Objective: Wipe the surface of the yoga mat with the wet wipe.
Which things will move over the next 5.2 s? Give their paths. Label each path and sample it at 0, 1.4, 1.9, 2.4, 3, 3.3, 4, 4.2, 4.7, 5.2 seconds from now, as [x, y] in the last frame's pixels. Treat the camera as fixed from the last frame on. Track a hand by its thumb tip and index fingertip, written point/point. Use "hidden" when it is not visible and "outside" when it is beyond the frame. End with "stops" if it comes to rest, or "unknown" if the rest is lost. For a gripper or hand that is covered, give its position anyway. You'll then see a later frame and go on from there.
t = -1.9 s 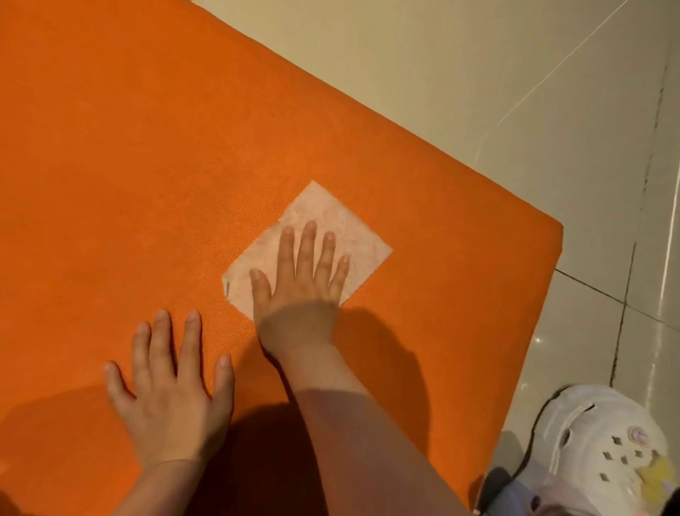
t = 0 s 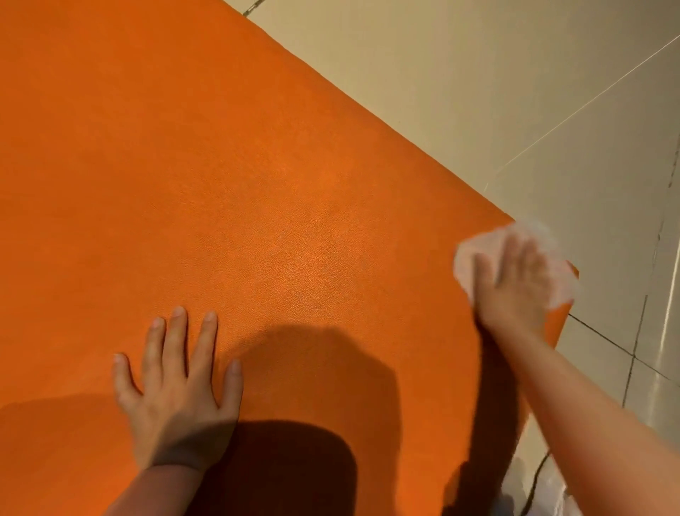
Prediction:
white wet wipe: [514, 266] [296, 161] [227, 195] [377, 151] [497, 231] [440, 238] [533, 274] [492, 278] [296, 288] [389, 283]
left hand: [229, 359]/[201, 315] [229, 359]/[205, 318] [230, 358]/[207, 321] [230, 356]/[206, 319] [233, 351]/[207, 322] [228, 360]/[202, 319] [335, 342]/[306, 294] [238, 363]/[211, 326] [230, 362]/[203, 320] [233, 365]/[207, 318]
right hand: [480, 256]/[514, 235] [256, 177]/[268, 133] [182, 215]/[193, 164] [338, 142]/[369, 117] [469, 220]/[503, 204] [396, 233]/[427, 208] [516, 269]/[547, 254] [446, 277]/[480, 255] [284, 278]/[258, 261] [446, 291]/[481, 276]

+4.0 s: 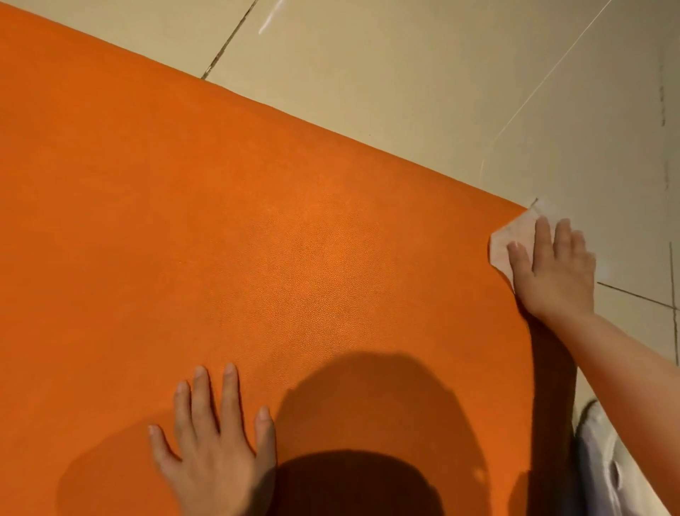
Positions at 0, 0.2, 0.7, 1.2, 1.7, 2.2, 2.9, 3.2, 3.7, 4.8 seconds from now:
white wet wipe: [538, 245] [496, 260] [303, 318] [392, 291] [392, 291] [394, 284] [398, 309] [403, 301] [411, 310] [442, 323]
left hand: [353, 361]/[315, 320] [266, 402]/[234, 371] [258, 403]/[225, 368] [261, 405]/[228, 366] [263, 404]/[231, 364] [263, 404]/[230, 365] stops
right hand: [518, 244]/[548, 221] [449, 270]/[478, 239] [285, 313]/[259, 302] [450, 285]/[483, 261] [463, 300]/[472, 311] [429, 323]/[445, 324] [389, 352]/[427, 369] [406, 333]/[433, 338] [445, 330]/[452, 343] [405, 283]/[434, 254]

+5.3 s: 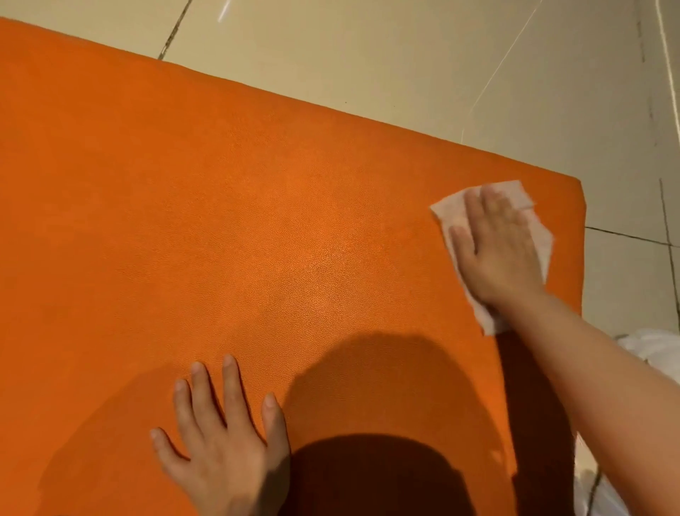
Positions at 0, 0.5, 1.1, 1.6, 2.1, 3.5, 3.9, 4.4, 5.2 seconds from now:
white wet wipe: [493, 252] [334, 263] [548, 227] [534, 224] [250, 174] [466, 208] [295, 212] [287, 239] [422, 278]
left hand: [268, 399]/[228, 354] [260, 394]/[223, 366] [271, 390]/[229, 357] [205, 273]/[171, 246] [196, 276]/[165, 246] [202, 274]/[172, 245] [211, 272]/[180, 245] [209, 270]/[179, 244] [207, 269]/[174, 239]
right hand: [455, 227]/[471, 193] [285, 267]/[285, 225] [530, 192]/[566, 177] [525, 188]/[563, 176] [198, 149]/[219, 111] [436, 174]/[478, 163] [246, 208]/[258, 175] [238, 234]/[254, 202] [385, 253]/[425, 250]

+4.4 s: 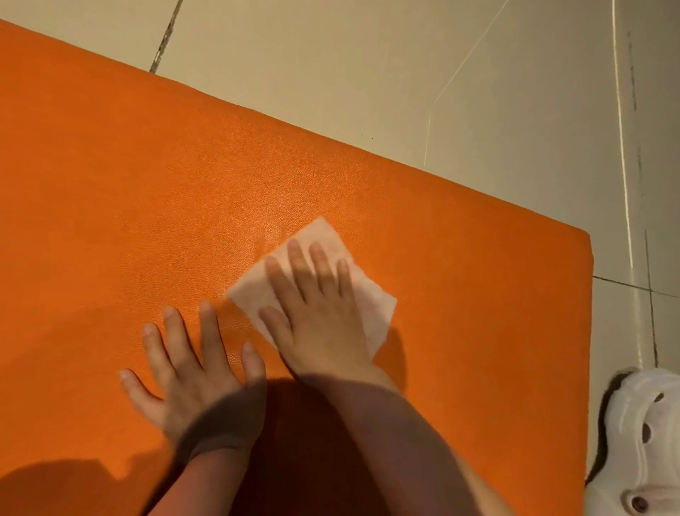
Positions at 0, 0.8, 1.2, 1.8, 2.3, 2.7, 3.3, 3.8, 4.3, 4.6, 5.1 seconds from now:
white wet wipe: [317, 299] [448, 334] [507, 368] [300, 315] [438, 377] [337, 363] [410, 429] [332, 427] [224, 481] [474, 440] outside
left hand: [234, 342]/[196, 313] [236, 346]/[192, 310] [236, 347]/[193, 311] [234, 348]/[191, 308] [230, 344]/[193, 307] [222, 350]/[192, 306] outside/[118, 490] outside/[121, 482] outside/[115, 488] stops
right hand: [268, 303]/[278, 259] [415, 310]/[447, 299] [483, 333]/[507, 302] [257, 304]/[262, 253] [407, 352]/[428, 309] [299, 364]/[304, 307] [375, 391]/[416, 354] [296, 423]/[303, 363] [152, 494]/[167, 417] [451, 417]/[477, 368] [331, 512]/[365, 438]

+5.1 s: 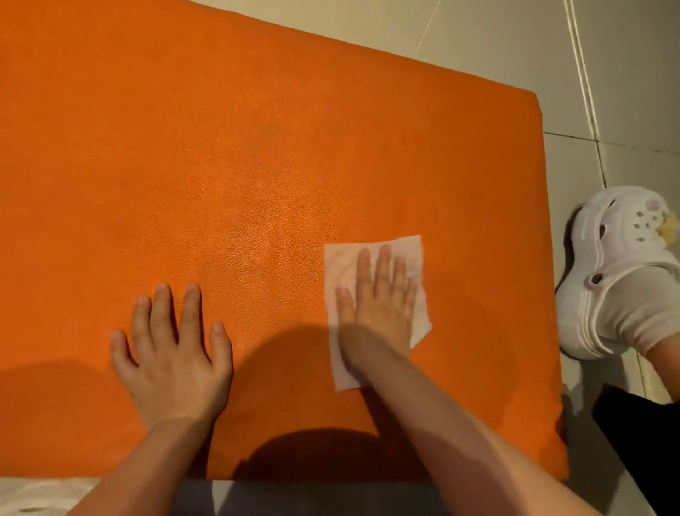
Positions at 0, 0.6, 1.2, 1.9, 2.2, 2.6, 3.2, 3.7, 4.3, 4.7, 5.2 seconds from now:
white wet wipe: [375, 309] [526, 315] [239, 254] [324, 290] [188, 304] [332, 296] outside hidden hidden hidden outside
left hand: [211, 325]/[183, 290] [206, 323]/[178, 288] [205, 322]/[176, 291] [202, 398]/[178, 354] [234, 447]/[178, 364] [225, 455]/[178, 365] outside/[263, 503] unknown
right hand: [353, 285]/[372, 245] [513, 287]/[538, 270] [203, 250]/[196, 208] [300, 287]/[311, 248] [151, 315]/[156, 268] [324, 301]/[334, 266] [323, 477]/outside unknown

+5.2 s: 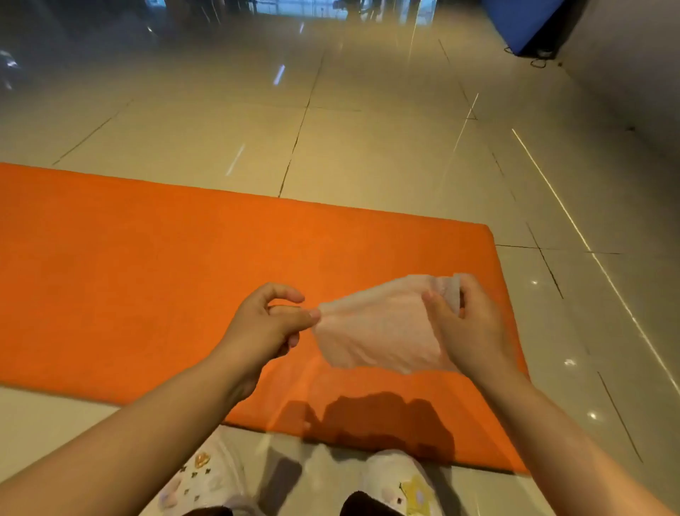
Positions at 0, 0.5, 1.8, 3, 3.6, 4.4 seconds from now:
white wet wipe: [388, 325] [374, 362] [452, 353] [456, 416] [483, 427] [377, 300]
left hand: [318, 315]/[303, 303] [333, 348]/[333, 342] [290, 422]/[300, 361] [295, 432]/[295, 374] [297, 436]/[299, 378] [239, 394]/[226, 373]
right hand: [430, 289]/[451, 310] [407, 341]/[413, 350] [432, 359]/[444, 338] [435, 445]/[416, 417] [465, 456]/[450, 423] [352, 306]/[363, 287]

